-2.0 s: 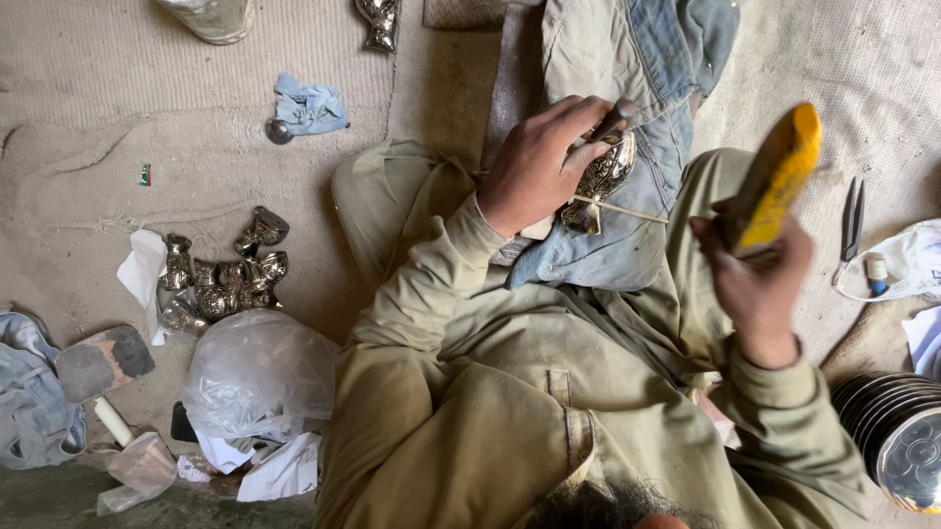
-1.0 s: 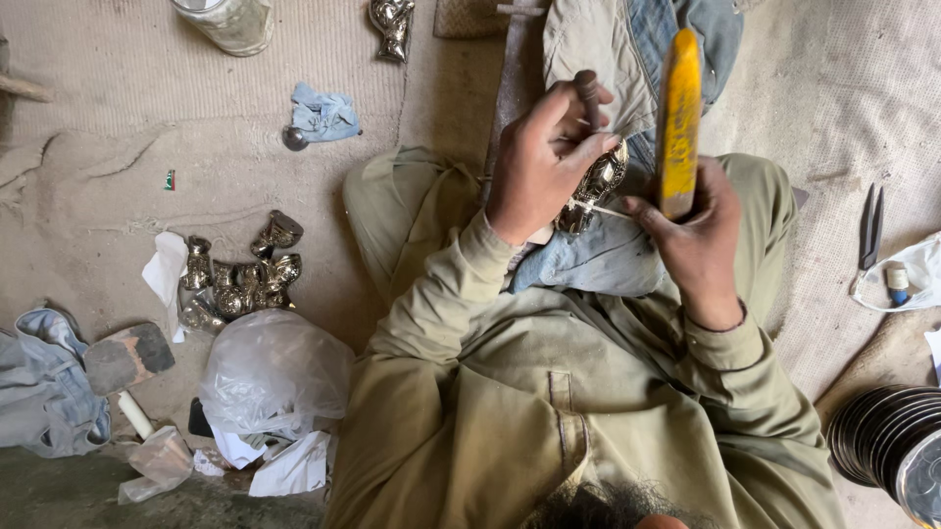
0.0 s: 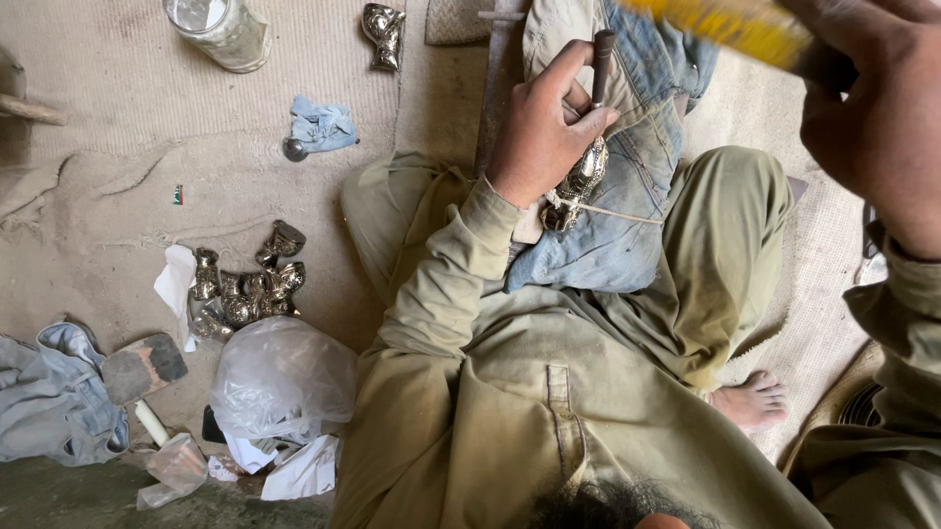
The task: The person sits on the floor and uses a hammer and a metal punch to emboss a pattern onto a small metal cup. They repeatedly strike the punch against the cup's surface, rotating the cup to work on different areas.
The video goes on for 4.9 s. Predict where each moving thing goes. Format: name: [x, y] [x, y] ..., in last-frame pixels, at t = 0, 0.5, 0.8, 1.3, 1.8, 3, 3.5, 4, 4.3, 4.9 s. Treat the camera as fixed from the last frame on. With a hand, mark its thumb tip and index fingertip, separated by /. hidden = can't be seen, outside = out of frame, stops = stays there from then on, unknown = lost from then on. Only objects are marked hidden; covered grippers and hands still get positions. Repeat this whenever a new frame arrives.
right hand: [840, 62]/[825, 40] [839, 33]/[832, 39] [840, 39]/[833, 55] [831, 42]/[809, 31] [820, 26]/[794, 11] [817, 48]/outside [822, 17]/outside [816, 19]/[816, 32] [828, 18]/[818, 17] [821, 27]/[781, 0]

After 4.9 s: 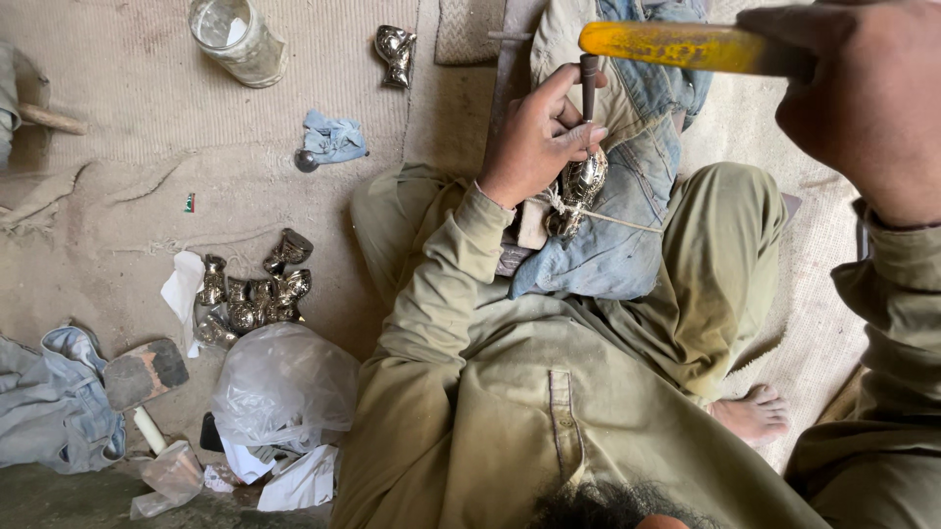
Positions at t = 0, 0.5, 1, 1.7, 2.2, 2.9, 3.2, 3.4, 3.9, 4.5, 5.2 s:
left hand: [602, 127]/[602, 74] [603, 127]/[606, 78] [598, 126]/[604, 74] [588, 134]/[576, 89] [595, 133]/[578, 91] [593, 135]/[580, 90] [595, 136]/[582, 91] [595, 135]/[582, 91] [595, 136]/[587, 90] [592, 138]/[592, 90] [594, 141]/[593, 96]
right hand: [804, 50]/[767, 26] [812, 48]/[772, 19] [787, 60]/[778, 20] [781, 57]/[791, 37] [792, 44]/[756, 18] [787, 40]/[745, 25] [773, 45]/[744, 33] [796, 31]/[760, 23] [787, 45]/[758, 32] [794, 55]/[760, 33] [791, 48]/[757, 36]

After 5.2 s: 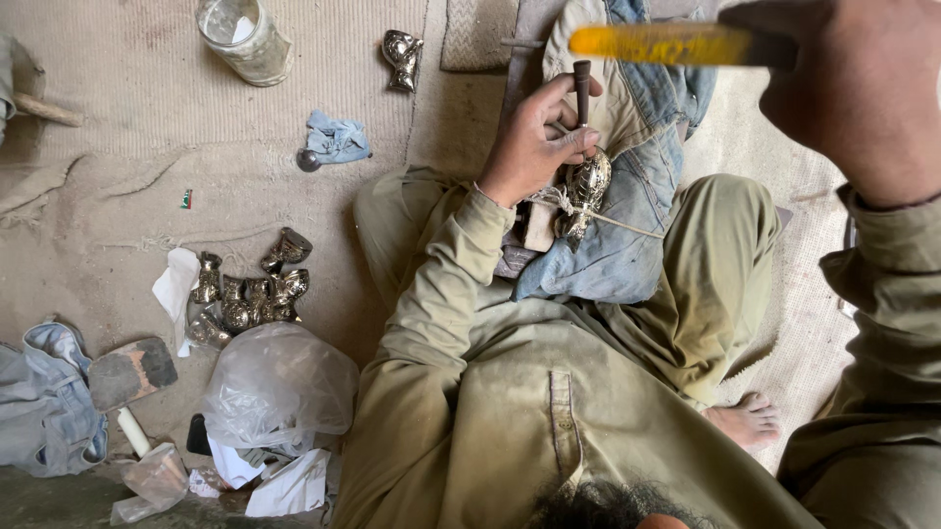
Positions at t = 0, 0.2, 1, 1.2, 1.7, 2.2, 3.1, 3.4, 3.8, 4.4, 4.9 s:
left hand: [596, 134]/[596, 90] [593, 133]/[587, 94] [594, 134]/[584, 102] [599, 139]/[585, 107] [532, 183]/[512, 160] [589, 178]/[575, 152] [602, 173]/[583, 147] [604, 177]/[582, 151] [603, 176]/[586, 153] [601, 177]/[591, 143] [600, 178]/[595, 141]
right hand: [790, 45]/[759, 32] [798, 17]/[775, 2] unknown

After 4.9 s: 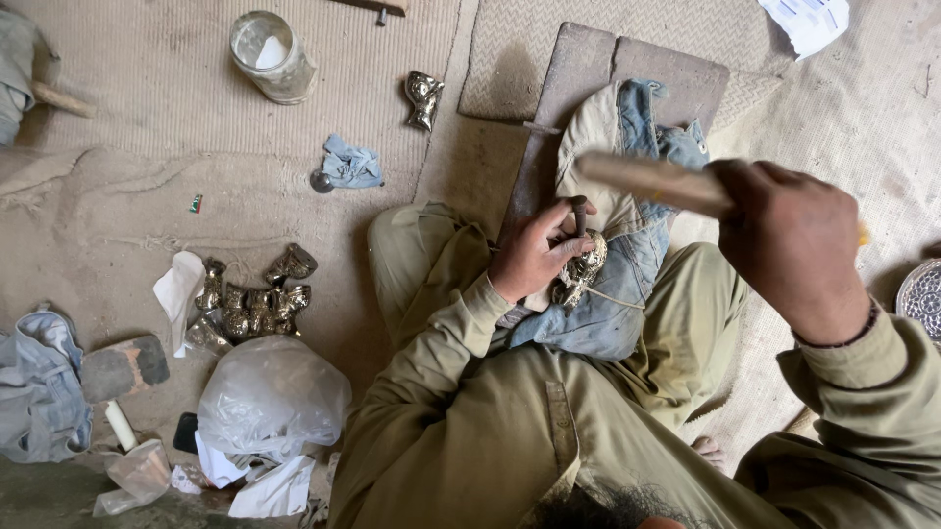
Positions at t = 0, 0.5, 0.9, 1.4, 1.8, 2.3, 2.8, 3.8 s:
left hand: [593, 243]/[593, 209] [595, 236]/[589, 202] [593, 237]/[585, 209] [592, 245]/[586, 220] [597, 248]/[580, 235] [596, 250]/[583, 230] [594, 250]/[582, 231] [595, 250]/[594, 219]
right hand: [725, 190]/[721, 195] [723, 187]/[715, 184] [730, 200]/[715, 186] [733, 232]/[721, 214] [728, 228]/[719, 212] [737, 237]/[727, 212] [738, 232]/[735, 207] [735, 244]/[722, 220]

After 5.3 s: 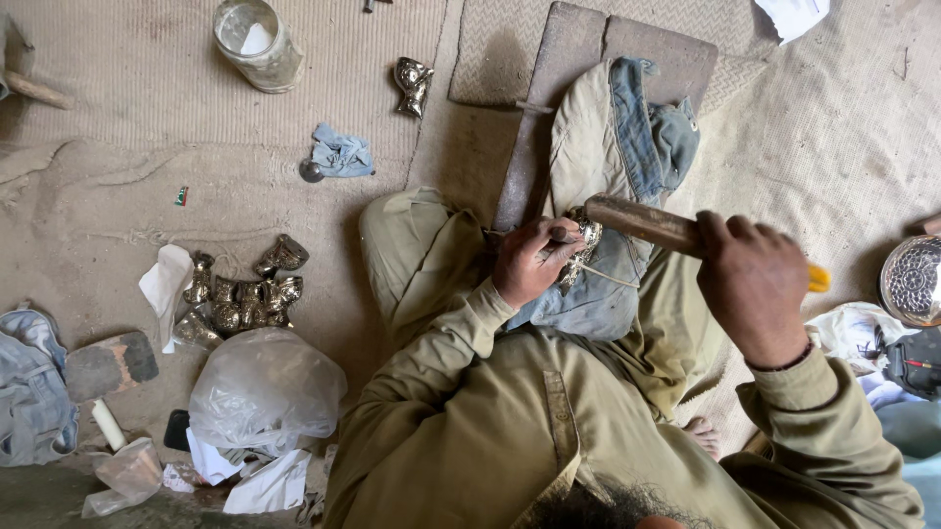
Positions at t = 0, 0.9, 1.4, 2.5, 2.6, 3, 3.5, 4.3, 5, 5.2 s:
right hand: [711, 240]/[702, 223] [715, 252]/[704, 224] [711, 251]/[699, 221] [715, 241]/[720, 242] [720, 237]/[719, 226] [697, 233]/[685, 198] [715, 236]/[710, 224] [720, 252]/[703, 217] stops

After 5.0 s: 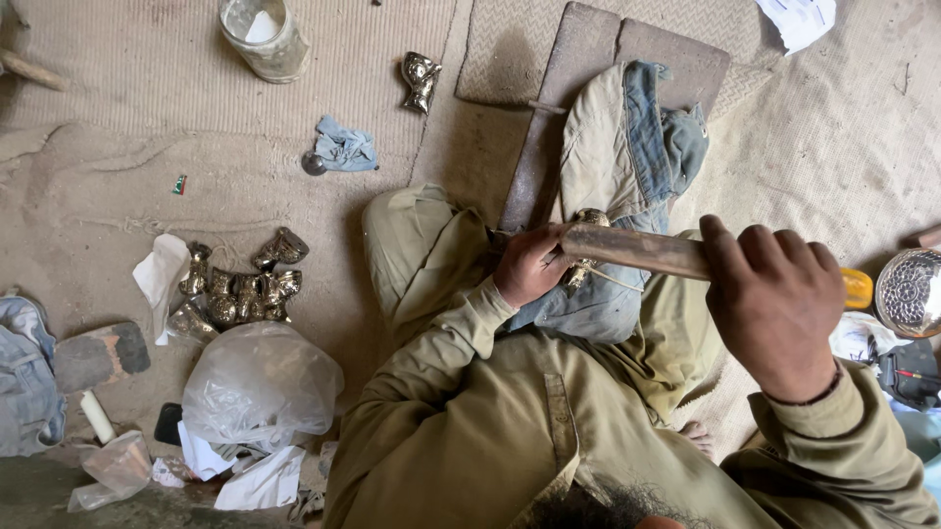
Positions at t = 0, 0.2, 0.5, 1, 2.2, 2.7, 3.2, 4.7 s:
small embossed shiny metal cup: [582, 248] [582, 248] [582, 248] [582, 248] [580, 250] [580, 257] [601, 258] [601, 258]
left hand: [584, 253]/[579, 234] [581, 251]/[579, 233] [574, 250]/[577, 226] [578, 245]/[577, 234] [579, 220]/[594, 186] [600, 228]/[615, 200] [606, 244]/[622, 226] [586, 243]/[602, 227]
right hand: [718, 254]/[712, 227] [723, 254]/[712, 222] [716, 258]/[705, 217] [723, 234]/[713, 221] [619, 336]/[630, 326] [609, 344]/[634, 326] [640, 362]/[665, 339] [707, 315]/[712, 303]

